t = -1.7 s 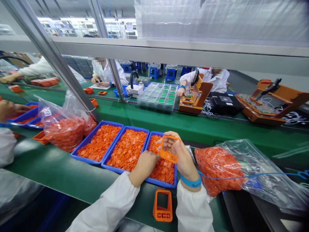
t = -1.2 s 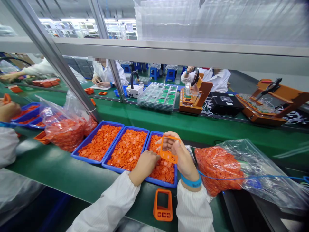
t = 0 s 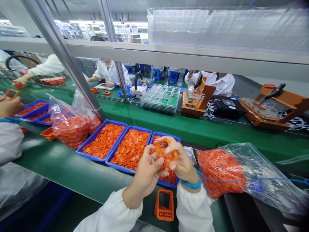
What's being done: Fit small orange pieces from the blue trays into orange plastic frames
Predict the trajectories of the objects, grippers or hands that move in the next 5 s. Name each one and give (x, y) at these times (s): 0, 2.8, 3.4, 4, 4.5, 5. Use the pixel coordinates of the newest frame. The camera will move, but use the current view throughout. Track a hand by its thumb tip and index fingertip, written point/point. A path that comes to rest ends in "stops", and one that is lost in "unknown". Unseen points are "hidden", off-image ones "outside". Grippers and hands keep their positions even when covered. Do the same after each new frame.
orange plastic frame: (165, 151) (190, 154) (187, 155) (188, 154) (188, 148) (185, 152)
right hand: (171, 167)/(164, 154) (211, 166)/(198, 148) (211, 166)/(193, 148) (211, 163)/(193, 145) (212, 153)/(193, 138) (208, 155)/(191, 141)

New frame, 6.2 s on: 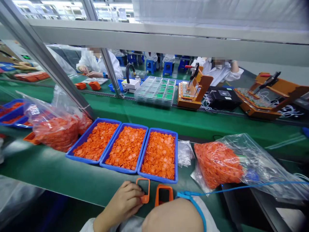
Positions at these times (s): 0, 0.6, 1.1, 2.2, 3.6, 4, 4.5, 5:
orange plastic frame: (164, 195) (164, 195) (164, 195) (160, 198) (174, 151) (182, 151) (175, 152) (166, 152)
small orange button piece: hidden hidden hidden hidden (120, 138) (163, 142) (161, 137) (162, 136)

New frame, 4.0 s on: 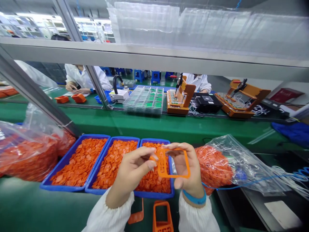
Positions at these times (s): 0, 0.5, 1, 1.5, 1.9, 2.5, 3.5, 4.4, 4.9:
orange plastic frame: (174, 163) (167, 164) (158, 166) (158, 165) (159, 165) (160, 162) (175, 169) (179, 170) (180, 169)
small orange button piece: (154, 157) (151, 150) (152, 149) hidden hidden hidden hidden hidden hidden
small orange button piece: hidden hidden hidden hidden hidden hidden hidden (130, 144) (154, 156)
left hand: (156, 161)/(155, 153) (148, 153)/(150, 149) (151, 149)/(151, 148) (153, 149)/(153, 158) (151, 147)/(151, 158) (152, 145)/(154, 156) (128, 159)/(133, 152) (129, 143)/(132, 144) (150, 157)/(156, 157)
right hand: (176, 194)/(178, 147) (160, 195)/(172, 161) (144, 188)/(159, 168) (143, 179)/(155, 170) (143, 181)/(155, 168) (147, 182)/(157, 162) (162, 211)/(181, 154) (192, 221)/(186, 153) (196, 212)/(186, 153)

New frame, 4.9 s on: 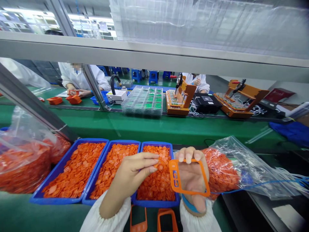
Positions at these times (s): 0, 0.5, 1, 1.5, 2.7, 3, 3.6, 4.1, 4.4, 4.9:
orange plastic frame: (189, 178) (186, 179) (184, 180) (183, 184) (182, 192) (177, 186) (161, 172) stops
small orange button piece: (159, 164) (158, 167) (164, 178) hidden hidden hidden hidden hidden hidden hidden
left hand: (155, 165)/(161, 164) (159, 170)/(160, 164) (166, 176)/(169, 180) (175, 183)/(170, 183) (175, 190)/(174, 177) (174, 211)/(168, 173) (170, 197)/(158, 166) (169, 194)/(158, 166) (169, 195)/(158, 167) (166, 189)/(154, 164)
right hand: outside/(195, 161) outside/(192, 162) outside/(189, 164) outside/(188, 168) (186, 220)/(185, 180) (182, 216)/(188, 176) (166, 184)/(161, 189) (165, 185)/(161, 191) (166, 184)/(162, 190) (187, 189)/(193, 194)

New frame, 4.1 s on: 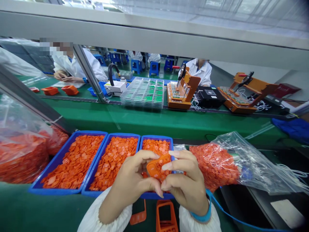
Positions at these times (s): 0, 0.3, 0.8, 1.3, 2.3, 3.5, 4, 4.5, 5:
orange plastic frame: (162, 168) (162, 168) (163, 167) (162, 167) (177, 183) (185, 193) (184, 192) (183, 190) (186, 191)
left hand: (169, 191)/(159, 162) (170, 191)/(158, 163) (167, 186)/(154, 159) (163, 179)/(151, 158) (177, 207)/(161, 170) unknown
right hand: (167, 183)/(161, 188) (167, 182)/(162, 187) (189, 188)/(195, 192) (195, 163)/(198, 162) outside/(181, 164) outside/(189, 178) outside/(186, 176) outside/(186, 174) (206, 221)/(186, 176)

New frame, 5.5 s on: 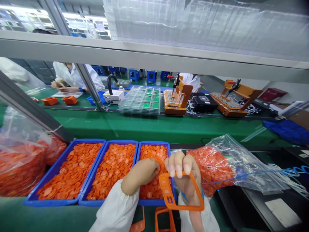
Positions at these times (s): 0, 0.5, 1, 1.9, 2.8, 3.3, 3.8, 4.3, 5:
orange plastic frame: (181, 191) (180, 187) (175, 175) (176, 175) (177, 177) (174, 183) (175, 184) outside (142, 220)
small orange button piece: hidden (150, 167) (152, 165) (161, 179) hidden hidden hidden hidden hidden
left hand: (157, 171)/(159, 174) (149, 171)/(152, 166) (153, 165)/(153, 164) (163, 180)/(163, 180) (168, 175)/(164, 164) (165, 180)/(154, 173) (163, 202)/(166, 191) outside outside/(156, 227)
right hand: (191, 206)/(182, 175) (190, 210)/(180, 171) (181, 222)/(183, 159) (193, 222)/(182, 160) (184, 229)/(183, 163) outside/(179, 168) outside/(178, 168) (183, 202)/(159, 168) (188, 165)/(181, 161)

